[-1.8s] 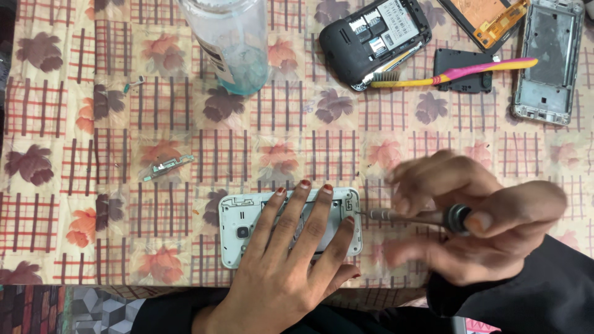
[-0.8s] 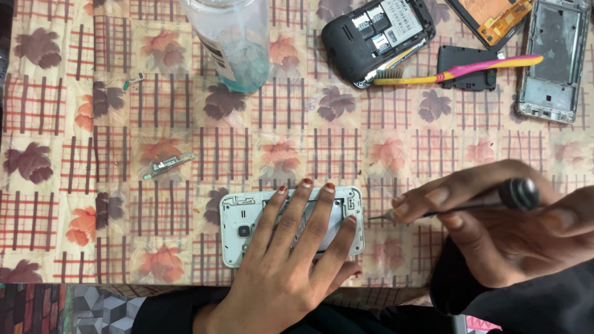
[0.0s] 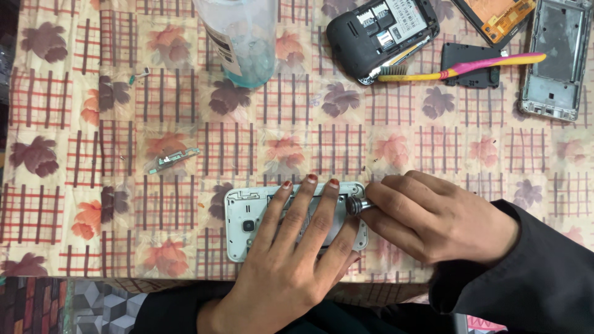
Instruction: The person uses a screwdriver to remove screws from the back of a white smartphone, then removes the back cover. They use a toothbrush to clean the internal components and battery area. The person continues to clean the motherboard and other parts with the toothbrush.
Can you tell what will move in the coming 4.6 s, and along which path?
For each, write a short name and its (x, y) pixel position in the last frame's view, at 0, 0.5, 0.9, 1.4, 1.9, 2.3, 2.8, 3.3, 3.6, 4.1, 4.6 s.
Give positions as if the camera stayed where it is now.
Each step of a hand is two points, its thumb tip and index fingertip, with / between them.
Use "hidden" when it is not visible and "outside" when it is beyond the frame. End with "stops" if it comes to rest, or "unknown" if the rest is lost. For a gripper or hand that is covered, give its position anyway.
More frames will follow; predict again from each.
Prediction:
silver precision screwdriver: (366, 204) (365, 206) (366, 190) (352, 187) (361, 187) (456, 193) (457, 198) (440, 220) (425, 221) (440, 187) (433, 211)
right hand: (389, 226)/(370, 209) (381, 215)/(369, 204) (389, 222)/(369, 196) (371, 226)/(364, 196) (381, 220)/(365, 193) (437, 209)/(429, 221) (446, 213)/(519, 181) (428, 225)/(490, 210) (421, 240)/(474, 221) (441, 203)/(493, 170) (443, 225)/(507, 205)

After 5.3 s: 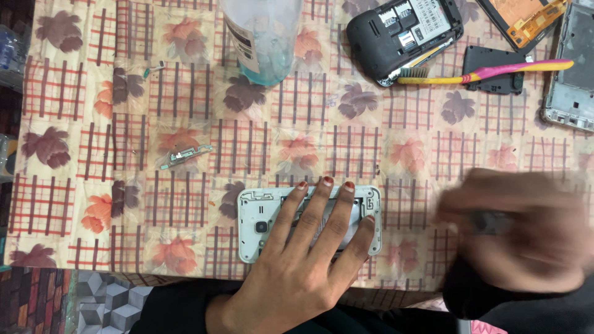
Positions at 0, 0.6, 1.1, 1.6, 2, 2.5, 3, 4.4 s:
silver precision screwdriver: (481, 222) (378, 217) (373, 219) (374, 220) (403, 181) (427, 164) (418, 172) (490, 236)
right hand: (435, 225)/(428, 208) (396, 227)/(384, 199) (388, 232)/(376, 196) (393, 234)/(377, 197) (416, 192)/(403, 171) (421, 175)/(410, 153) (418, 187)/(406, 160) (476, 245)/(453, 237)

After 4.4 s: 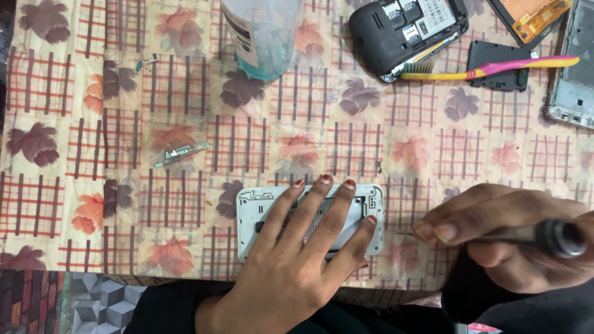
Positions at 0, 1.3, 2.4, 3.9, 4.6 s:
silver precision screwdriver: (497, 236) (455, 256) (470, 251) (469, 244) (464, 245)
left hand: (353, 253)/(364, 226) (354, 255)/(354, 232) (373, 331)/(383, 310) (343, 269)/(333, 230) (345, 270)/(332, 232)
right hand: (482, 245)/(459, 236) (438, 264)/(445, 253) (461, 258)/(470, 241) (463, 256)/(552, 247) (457, 258)/(538, 249)

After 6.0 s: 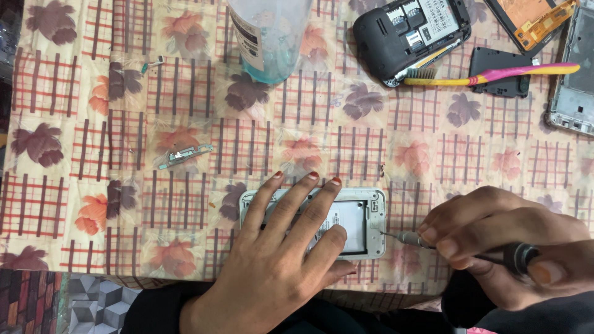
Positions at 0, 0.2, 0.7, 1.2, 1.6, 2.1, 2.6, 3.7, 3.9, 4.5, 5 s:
silver precision screwdriver: (466, 249) (455, 263) (457, 265) (460, 252) (460, 253) (460, 256) (460, 255) (477, 256) (496, 236) (517, 200) (411, 257)
left hand: (347, 268)/(335, 233) (347, 266)/(334, 233) (349, 265)/(336, 232) (346, 264)/(334, 234) (346, 265)/(335, 234) (346, 262)/(334, 234) (346, 262)/(334, 234) (348, 262)/(333, 234) (347, 264)/(333, 235) (344, 260)/(332, 236) (327, 276)/(327, 245)
right hand: (455, 260)/(513, 258) (466, 293)/(528, 289) (429, 288)/(498, 283) (437, 265)/(527, 254) (439, 266)/(524, 258) (439, 270)/(521, 253) (438, 267)/(521, 256) (451, 263)/(547, 264) (462, 239)/(529, 251) (485, 193)/(508, 172) (402, 270)/(382, 242)

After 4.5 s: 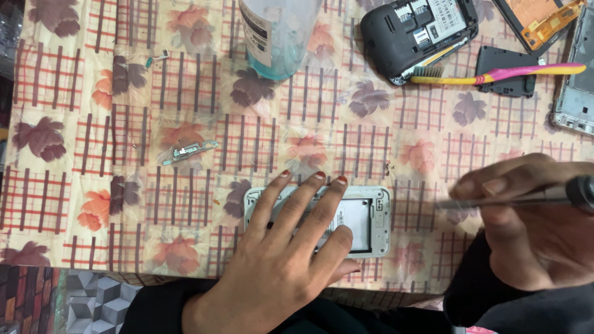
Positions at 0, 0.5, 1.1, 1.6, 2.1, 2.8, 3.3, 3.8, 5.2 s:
silver precision screwdriver: (520, 199) (413, 258) (413, 282) (399, 283) (419, 298) (541, 205) (517, 163) (448, 228) (465, 188)
white phone back frame: (317, 222) (319, 222) (330, 231) (331, 232) (331, 236) (474, 65) (509, 72) (514, 92) (514, 92)
smartphone body: (327, 223) (328, 223) (336, 230) (338, 230) (339, 232) (321, 239) (326, 229) (325, 228) (341, 235)
blue phone motherboard: hidden hidden hidden hidden hidden (301, 246) (301, 246) (306, 247) (294, 212)
left hand: (346, 258)/(334, 234) (329, 273)/(329, 243) (358, 268)/(343, 252) (353, 273)/(341, 254) (356, 269)/(343, 256) (323, 275)/(306, 193) (321, 279)/(302, 203) (319, 271)/(303, 201) (298, 224)/(300, 180)
right hand: (487, 191)/(511, 170) (403, 268)/(384, 239) (395, 248)/(390, 236) (406, 253)/(386, 236) (387, 266)/(385, 243) (495, 148)/(507, 144) (473, 118)/(503, 101) (411, 219)/(396, 173) (464, 145)/(467, 133)

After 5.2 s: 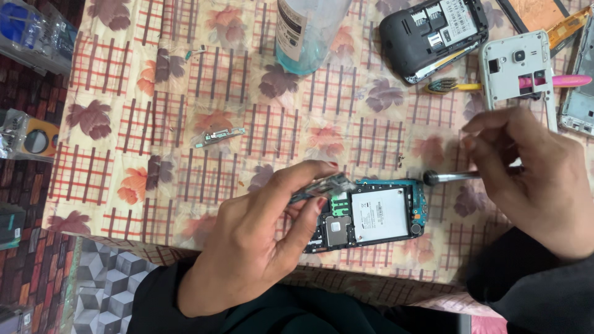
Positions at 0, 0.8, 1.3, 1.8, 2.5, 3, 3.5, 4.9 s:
silver precision screwdriver: (473, 174) (472, 188) stops
white phone back frame: (520, 95) (520, 95) (508, 49) (503, 63) stops
blue phone motherboard: (320, 188) (340, 188) (339, 196) (338, 196) (343, 200) (342, 202) (343, 198) (342, 195)
yellow and pink toothbrush: (510, 84) (517, 79) (504, 93) (539, 145) (467, 183) (471, 183) (458, 196) (450, 213)
left hand: (319, 206)/(323, 166) (331, 205)/(342, 152) (335, 218)/(350, 164) (334, 217)/(352, 166) (332, 217)/(357, 171) (330, 214)/(359, 175) (327, 214)/(355, 165) (329, 211)/(351, 162)
right hand: (472, 146)/(475, 136) (474, 108)/(477, 90) (514, 103)/(511, 98) (533, 128)/(507, 131) (439, 214)/(419, 194) (434, 213)/(422, 199) (417, 222)/(405, 211) (407, 237)/(387, 223)

